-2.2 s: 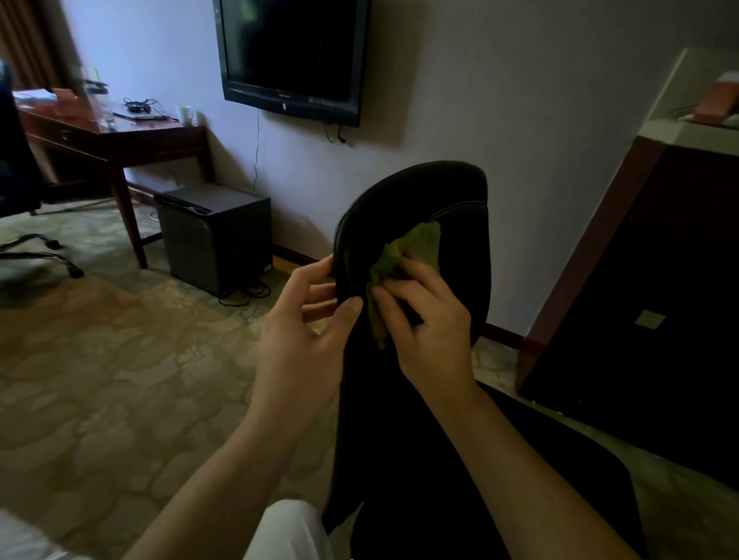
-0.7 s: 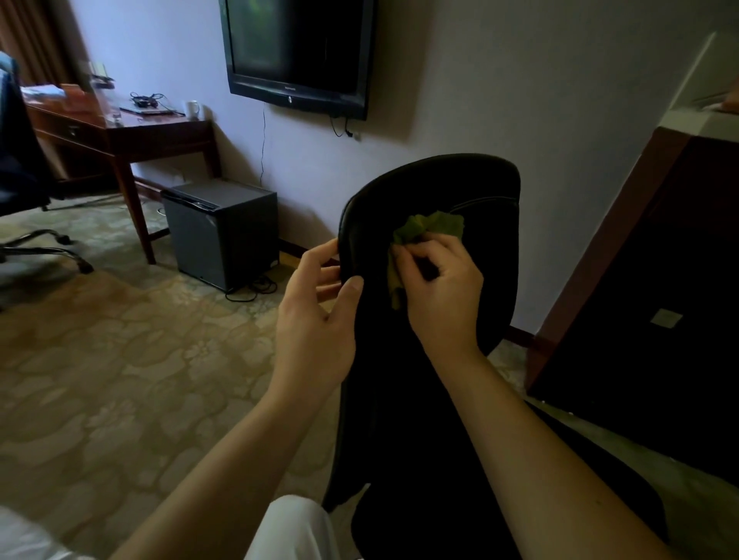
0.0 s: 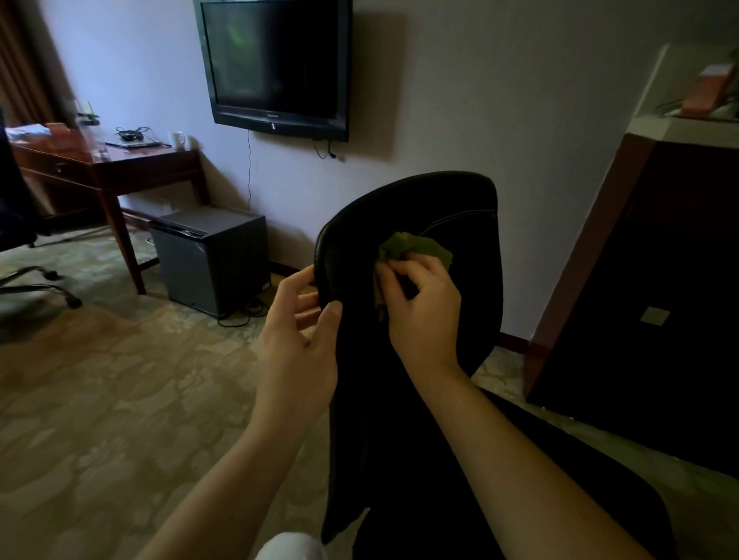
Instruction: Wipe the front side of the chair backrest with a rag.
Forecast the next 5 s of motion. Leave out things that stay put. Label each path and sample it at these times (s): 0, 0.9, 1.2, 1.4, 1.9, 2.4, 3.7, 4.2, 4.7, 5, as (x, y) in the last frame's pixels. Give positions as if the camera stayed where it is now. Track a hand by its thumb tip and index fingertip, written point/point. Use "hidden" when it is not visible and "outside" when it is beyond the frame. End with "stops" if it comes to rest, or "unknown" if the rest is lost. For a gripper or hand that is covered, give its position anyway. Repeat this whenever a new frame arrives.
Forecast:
green rag: (411, 254) (412, 265) (407, 263) (409, 262) (410, 263) (409, 260) (428, 242) (437, 241) (440, 239) (446, 238)
black leather swivel chair: (410, 352) (411, 351) (410, 349) (411, 348) (409, 346) (408, 343) (412, 328) (423, 317) (431, 312) (437, 309)
left hand: (336, 300)/(329, 267) (335, 297)/(326, 264) (334, 297)/(327, 264) (334, 298)/(326, 264) (336, 295)/(327, 262) (335, 291)/(329, 260) (379, 286)/(380, 264) (350, 305)/(379, 268) (366, 302)/(382, 272) (390, 284)/(394, 267)
right hand: (384, 266)/(380, 268) (369, 273)/(392, 243) (380, 302)/(383, 256) (383, 300)/(391, 251) (370, 293)/(390, 241) (372, 295)/(394, 244) (409, 262)/(425, 231) (415, 256)/(426, 224) stops

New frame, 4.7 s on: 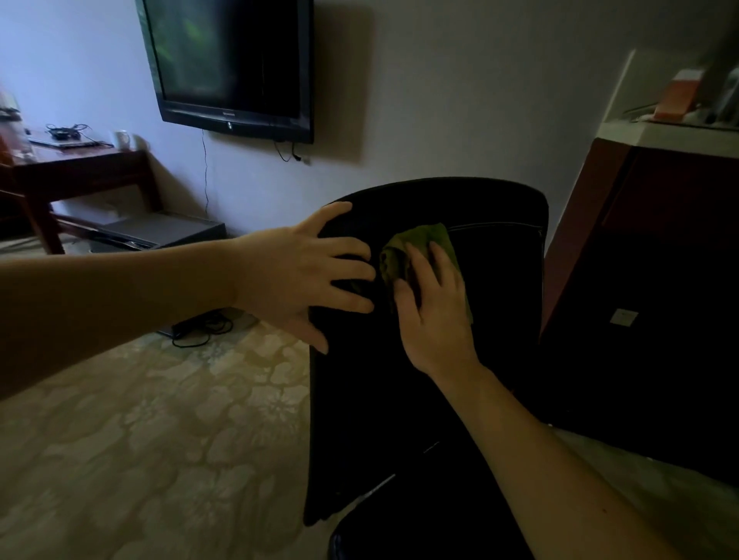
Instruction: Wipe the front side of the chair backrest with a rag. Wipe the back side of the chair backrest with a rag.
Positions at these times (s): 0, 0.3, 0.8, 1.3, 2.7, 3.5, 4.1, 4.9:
green rag: (423, 263) (430, 262) (440, 258) (444, 253) (480, 272) (543, 257) (659, 285) outside
black leather swivel chair: (416, 356) (423, 353) (430, 347) (432, 344) (452, 332) (541, 330) (715, 386) outside
left hand: (334, 348)/(354, 305) (364, 324)/(369, 300) (373, 314)/(379, 289) (378, 310)/(382, 288) (482, 258)/(484, 222) (573, 267)/(558, 230) (700, 285)/(689, 255) outside
right hand: (401, 278)/(410, 242) (400, 285)/(411, 243) (412, 271)/(419, 238) (422, 263)/(429, 234) (513, 266)/(525, 218) (608, 291)/(623, 217) outside outside

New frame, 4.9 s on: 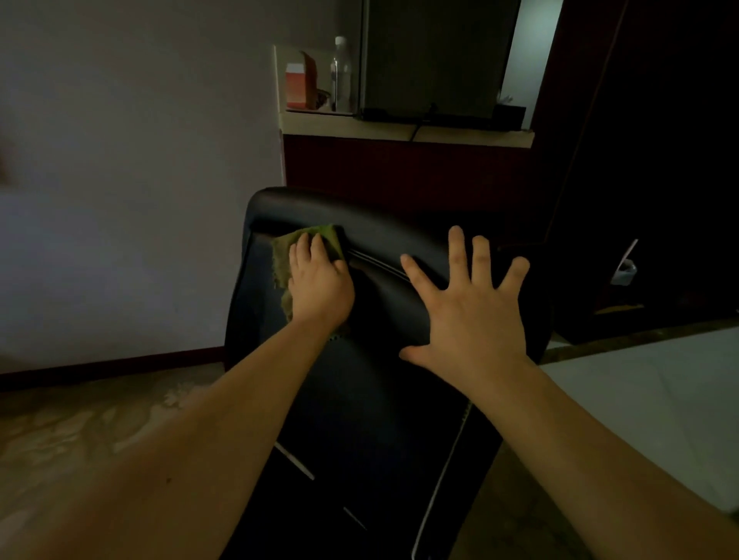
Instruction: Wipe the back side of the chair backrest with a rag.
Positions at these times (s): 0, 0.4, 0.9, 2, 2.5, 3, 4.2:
green rag: (308, 266) (320, 273) (350, 285) (358, 287) (366, 295) (375, 303) (390, 325)
black leather swivel chair: (372, 369) (375, 381) (382, 396) (386, 409) (391, 424) (397, 432) (399, 448)
left hand: (333, 258)/(313, 232) (343, 270)/(328, 237) (377, 286)/(360, 250) (387, 289)/(368, 251) (394, 294)/(378, 254) (397, 305)/(385, 261) (407, 328)/(407, 276)
right hand: (394, 344)/(407, 243) (395, 355)/(427, 241) (402, 359)/(435, 247) (404, 362)/(438, 251) (409, 368)/(451, 256) (411, 373)/(455, 261) (437, 406)/(494, 285)

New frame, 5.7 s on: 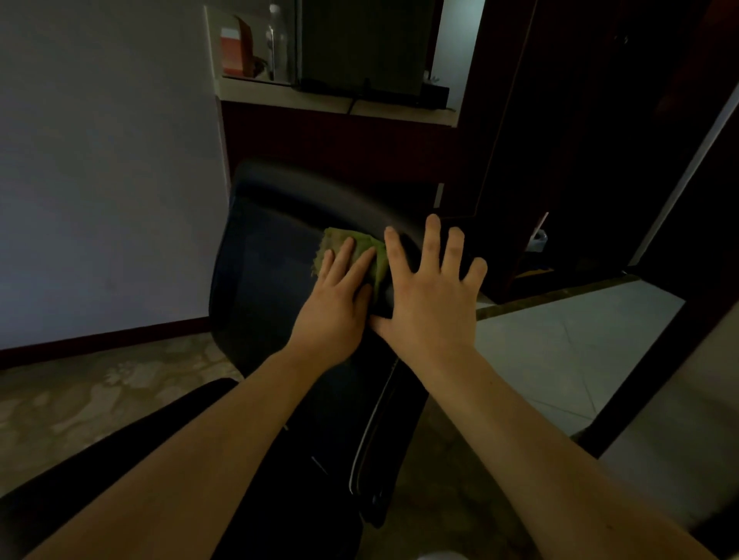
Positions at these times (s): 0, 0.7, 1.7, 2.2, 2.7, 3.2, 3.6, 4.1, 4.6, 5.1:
green rag: (350, 268) (342, 268) (370, 285) (377, 284) (380, 288) (385, 297) (386, 307) (379, 318) (383, 312) (376, 319)
left hand: (368, 284)/(368, 241) (356, 271)/(356, 230) (379, 299)/(391, 256) (393, 313)/(402, 267) (395, 310)/(405, 265) (398, 315)/(409, 273) (437, 343)/(424, 292) (409, 351)/(408, 311) (416, 328)/(416, 295) (382, 330)/(388, 310)
right hand: (365, 311)/(396, 220) (365, 317)/(398, 218) (393, 313)/(456, 227) (392, 320)/(430, 239) (477, 301)/(482, 260) (494, 302)/(463, 281) (481, 316)/(467, 286) (509, 304)/(465, 289) (493, 313)/(459, 287) (473, 320)/(455, 295)

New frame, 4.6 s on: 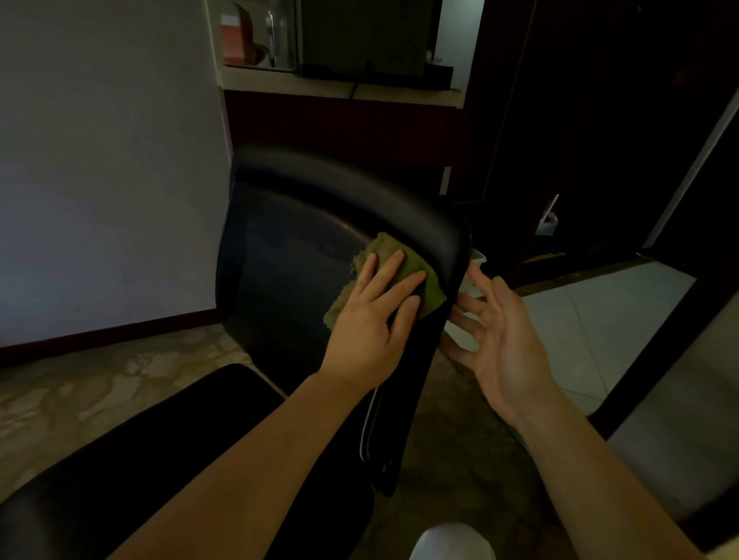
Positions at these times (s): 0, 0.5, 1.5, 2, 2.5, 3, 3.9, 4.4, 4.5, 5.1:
green rag: (387, 286) (381, 293) (397, 291) (388, 305) (381, 313) (372, 306) (378, 305) (373, 313) (370, 316) (378, 314)
left hand: (420, 300)/(419, 269) (387, 304)/(392, 285) (403, 311)/(410, 289) (392, 322)/(399, 306) (393, 328)/(396, 306) (395, 334)/(401, 301) (389, 326)/(401, 307) (386, 338)/(392, 327) (383, 342)/(390, 329) (386, 331)/(396, 316)
right hand: (494, 280)/(461, 258) (476, 290)/(458, 267) (470, 302)/(448, 285) (477, 303)/(452, 287) (469, 305)/(448, 286) (456, 314)/(445, 289) (459, 315)/(446, 289) (465, 317)/(446, 298) (462, 320)/(445, 299) (457, 328)/(444, 302)

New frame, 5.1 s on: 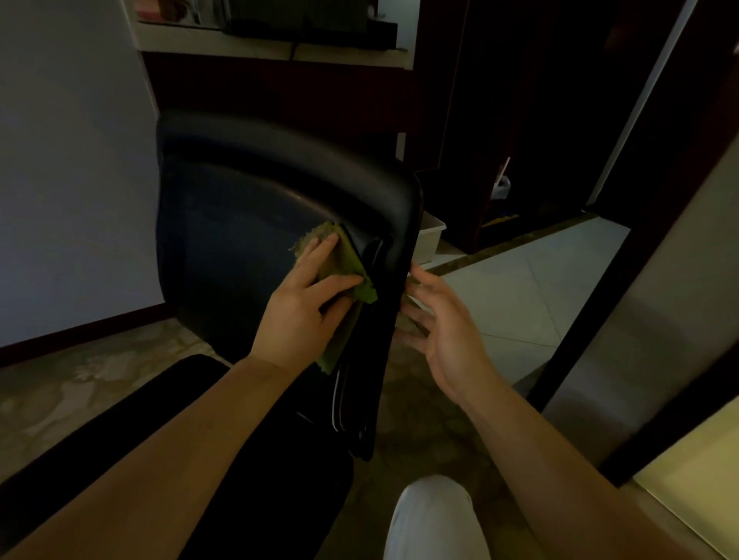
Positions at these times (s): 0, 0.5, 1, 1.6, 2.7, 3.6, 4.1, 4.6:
green rag: (336, 283) (330, 296) (333, 294) (337, 290) (335, 313) (327, 352) (321, 377) (321, 353)
black leather swivel chair: (275, 284) (280, 283) (278, 284) (277, 287) (281, 287) (283, 297) (282, 312) (289, 307)
left hand: (346, 300)/(355, 284) (342, 319)/(353, 302) (352, 318)/(355, 296) (354, 297)/(353, 274) (351, 331)/(353, 306) (348, 363)/(348, 344) (324, 348)/(321, 324) (332, 371)/(342, 350)
right hand: (417, 289)/(402, 264) (409, 305)/(400, 273) (410, 298)/(399, 280) (414, 294)/(398, 278) (412, 297)/(398, 280) (413, 325)/(404, 298) (412, 347)/(400, 319) (407, 353)/(400, 320)

